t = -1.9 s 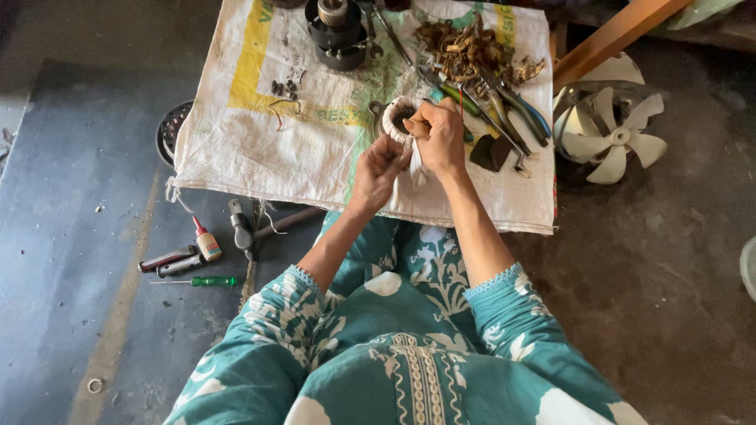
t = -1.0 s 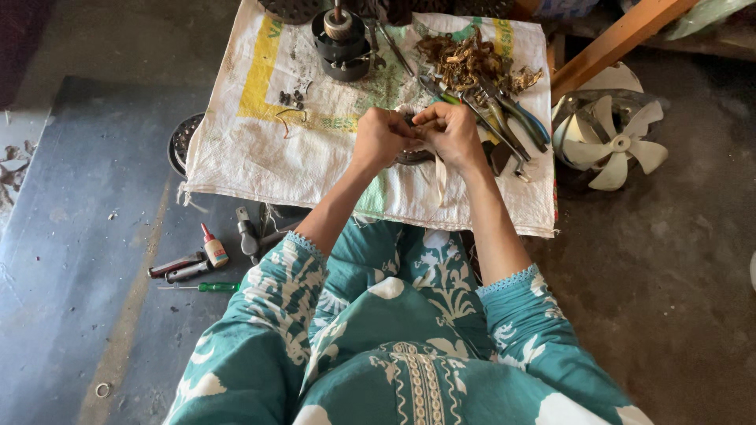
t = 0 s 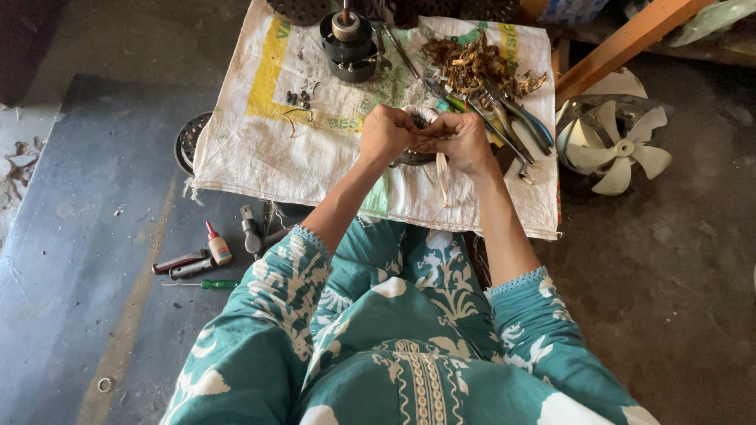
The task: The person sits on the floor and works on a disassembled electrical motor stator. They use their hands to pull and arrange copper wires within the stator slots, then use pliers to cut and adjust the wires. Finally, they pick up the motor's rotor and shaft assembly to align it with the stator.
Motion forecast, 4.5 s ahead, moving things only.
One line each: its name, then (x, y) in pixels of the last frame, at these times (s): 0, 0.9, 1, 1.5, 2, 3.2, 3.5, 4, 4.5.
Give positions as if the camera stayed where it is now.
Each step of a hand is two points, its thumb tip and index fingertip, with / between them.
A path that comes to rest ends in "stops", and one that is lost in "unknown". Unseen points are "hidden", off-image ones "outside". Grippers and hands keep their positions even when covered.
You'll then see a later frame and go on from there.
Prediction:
white cloth binding strip: (442, 172) (448, 174) (445, 174) (447, 180) (447, 177) (446, 191) (446, 190) (445, 188) (415, 144)

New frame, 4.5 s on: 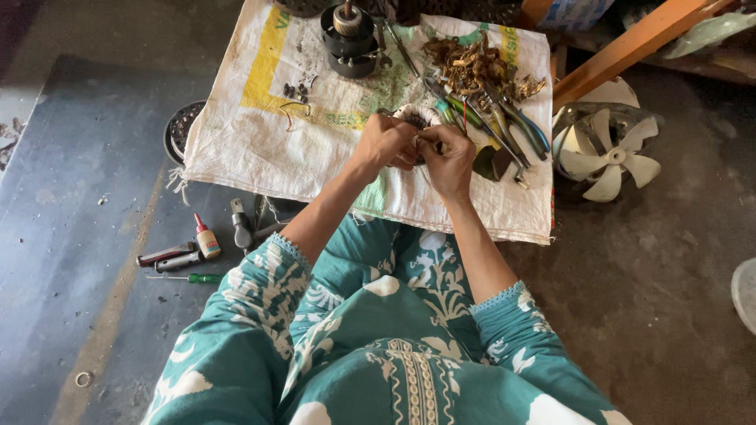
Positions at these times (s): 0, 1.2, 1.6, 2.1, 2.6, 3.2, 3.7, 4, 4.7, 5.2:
white cloth binding strip: (418, 143) (419, 144) (428, 146) (417, 144) (413, 147) hidden hidden hidden (422, 152) (433, 148)
left hand: (410, 131)/(417, 138) (412, 118)/(409, 124) (404, 127)/(402, 125) (418, 124)/(412, 129) (416, 132)/(408, 141) (410, 141)/(405, 138) (407, 141)/(405, 139) (408, 141)/(404, 142) (403, 130)/(398, 126) (418, 144)/(404, 150)
right hand: (421, 139)/(419, 136) (427, 148)/(430, 146) (426, 161)/(430, 161) (406, 151)/(421, 146) (419, 141)/(422, 145) (417, 149)/(419, 143) (421, 144)/(418, 145) (415, 146)/(420, 147) (422, 157)/(431, 149) (432, 148)/(437, 150)

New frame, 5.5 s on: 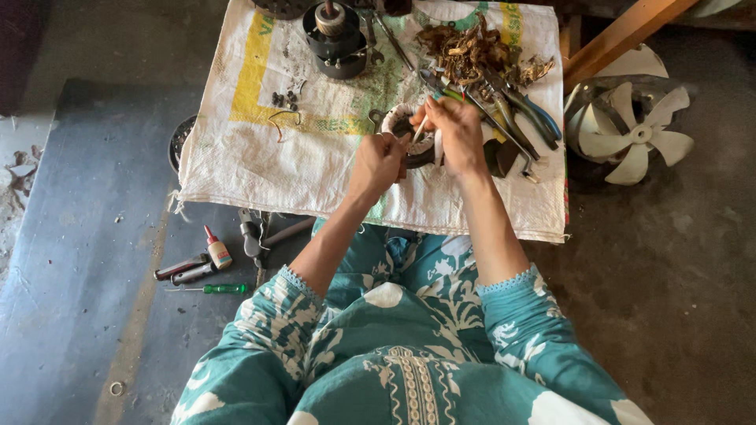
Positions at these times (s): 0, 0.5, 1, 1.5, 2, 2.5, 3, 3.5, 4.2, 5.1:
white cloth binding strip: (424, 128) (431, 143) (430, 145) (431, 142) (430, 149) (427, 161) (427, 125) (423, 113) (410, 106) (424, 148)
left hand: (406, 138)/(399, 162) (401, 137)/(397, 157) (405, 152)/(399, 142) (410, 145)/(402, 139) (407, 129)/(398, 135) (400, 136)/(397, 135) (410, 134)/(394, 125) (401, 148)/(398, 116) (401, 142)/(393, 145) (409, 160)/(400, 127)
right hand: (429, 99)/(421, 116) (423, 85)/(423, 103) (426, 87)/(425, 108) (438, 86)/(432, 110) (435, 93)/(433, 111) (438, 106)/(430, 129) (435, 123)/(437, 141) (432, 75)/(424, 90) (414, 80)/(416, 106) (468, 106)/(490, 93)

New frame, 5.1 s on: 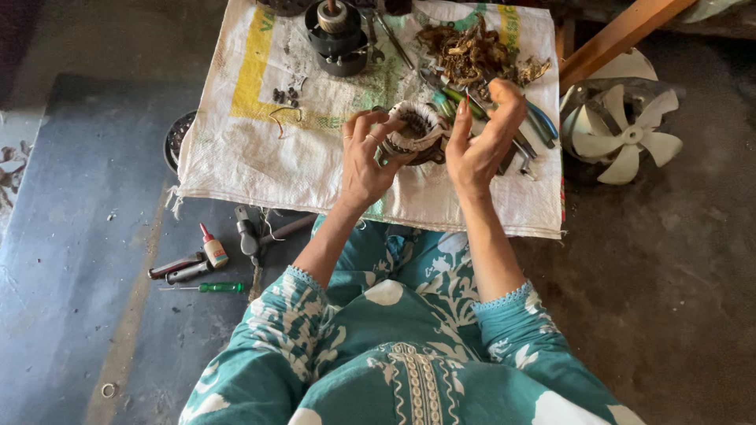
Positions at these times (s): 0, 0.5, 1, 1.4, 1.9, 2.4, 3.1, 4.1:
left hand: (408, 157)/(399, 123) (405, 150)/(409, 139) (406, 160)/(419, 133) (408, 154)/(413, 134) (408, 151)/(407, 120) (406, 161)/(399, 149) (402, 154)/(398, 154) (406, 155)/(397, 158)
right hand: (468, 103)/(489, 90) (428, 135)/(427, 131) (434, 135)/(429, 127) (427, 140)/(425, 137) (430, 137)/(431, 130) (419, 143)/(415, 134) (408, 143)/(416, 143) (420, 142)/(419, 143)

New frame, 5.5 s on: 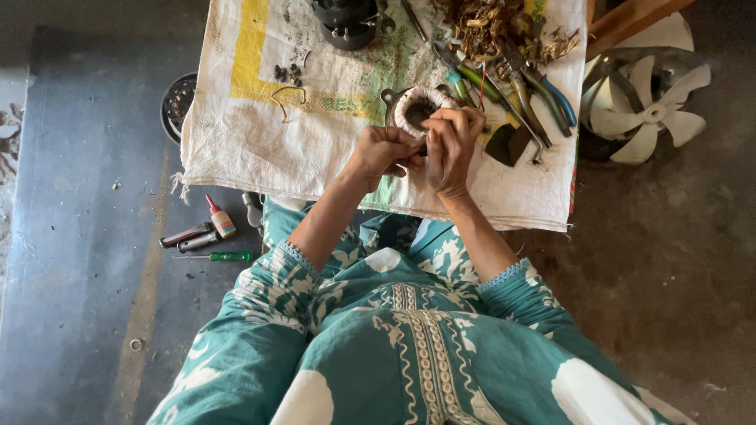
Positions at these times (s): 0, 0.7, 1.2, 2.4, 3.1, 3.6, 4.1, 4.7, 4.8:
white cloth binding strip: (402, 169) (412, 172) (417, 154) (416, 151) (425, 152) (436, 127) (426, 132) (425, 136) (427, 141)
left hand: (415, 143)/(417, 146) (415, 146)/(413, 152) (414, 151)/(414, 151) (423, 134)/(420, 153) (420, 140)/(423, 152) (423, 144)/(422, 156) (423, 149)/(417, 163) (423, 149)/(419, 163) (423, 150)/(425, 155)
right hand: (429, 130)/(426, 125) (424, 131)/(428, 130) (423, 133)/(427, 135) (446, 138)/(434, 130) (423, 133)/(438, 131) (417, 132)/(434, 130) (414, 121)/(441, 128) (418, 122)/(440, 129) (422, 129)/(441, 133)

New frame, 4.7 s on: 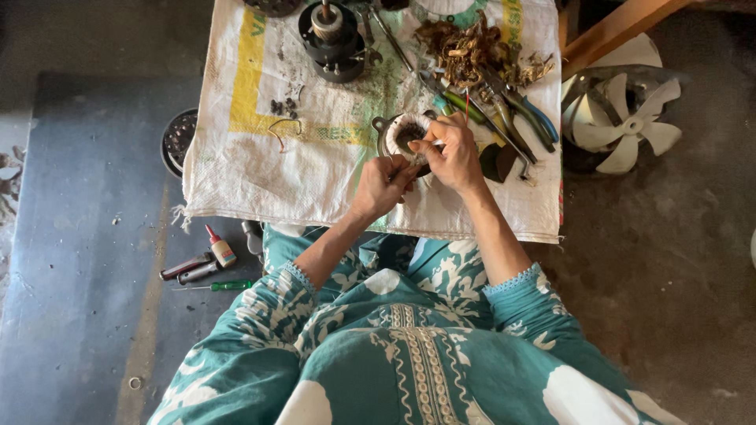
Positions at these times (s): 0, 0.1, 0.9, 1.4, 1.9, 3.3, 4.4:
white cloth binding strip: (416, 155) (418, 160) hidden hidden hidden hidden (434, 181)
left hand: (415, 168)/(411, 180) (415, 168)/(417, 172) (393, 103)/(406, 75) (400, 104)/(379, 73) (399, 99)/(402, 72) (423, 112)/(418, 69) (392, 84)/(408, 41)
right hand: (408, 142)/(431, 147) (413, 149)/(432, 151) (472, 116)/(449, 86) (456, 109)/(445, 88) (471, 111)/(448, 94) (452, 107)/(441, 87) (460, 92)/(444, 59)

